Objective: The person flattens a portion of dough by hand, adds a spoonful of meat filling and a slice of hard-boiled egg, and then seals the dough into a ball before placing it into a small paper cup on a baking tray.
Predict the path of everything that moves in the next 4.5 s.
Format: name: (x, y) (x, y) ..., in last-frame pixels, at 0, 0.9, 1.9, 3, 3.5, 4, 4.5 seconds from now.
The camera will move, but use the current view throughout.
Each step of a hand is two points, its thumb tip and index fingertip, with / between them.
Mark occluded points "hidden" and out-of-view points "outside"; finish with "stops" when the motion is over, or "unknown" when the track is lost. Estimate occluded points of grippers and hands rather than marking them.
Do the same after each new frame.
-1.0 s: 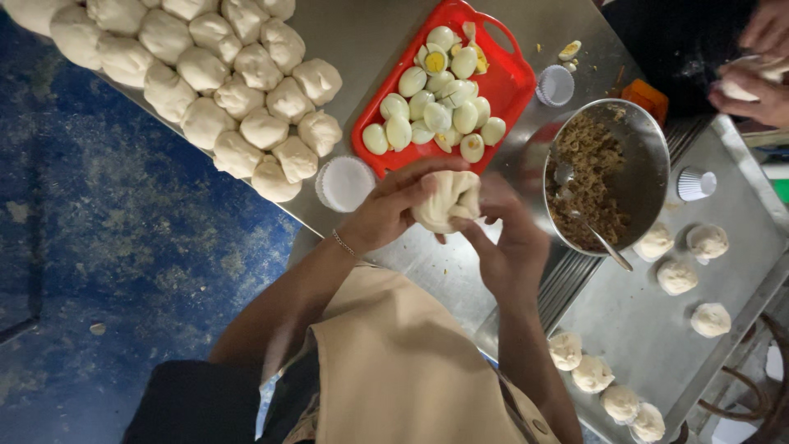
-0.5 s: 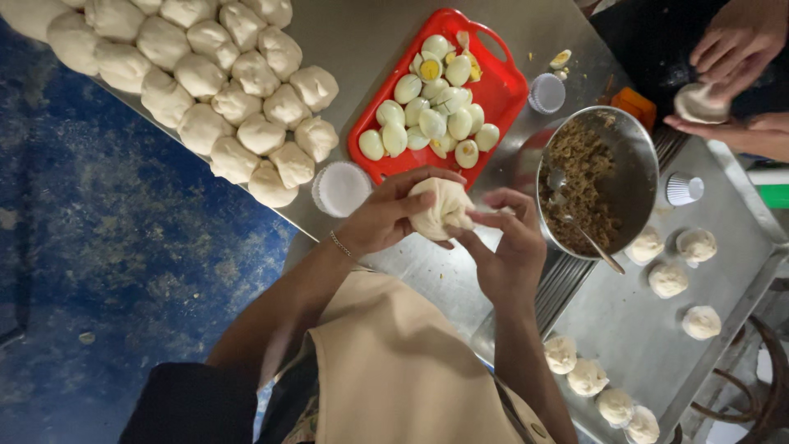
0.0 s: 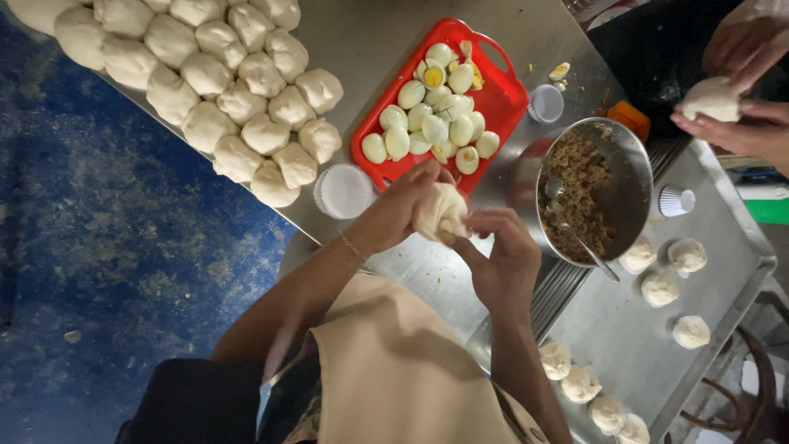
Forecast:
filled dough bun: (440, 213) (446, 219) (433, 242) (412, 250) (372, 248) (366, 187) (396, 200)
white paper cup: (344, 191) (344, 191) (344, 191) (344, 191) (344, 191) (340, 193) (389, 207)
left hand: (436, 180)/(455, 185) (444, 180)/(462, 197) (450, 193)/(461, 218) (427, 191)/(442, 248) (340, 206)/(382, 215) (306, 222)/(304, 205) (380, 151)/(421, 157)
right hand: (443, 238)/(465, 218) (451, 229)/(470, 212) (435, 249)/(455, 227) (421, 267)/(425, 233) (380, 276)/(362, 249) (365, 206)/(365, 179) (383, 246)/(413, 179)

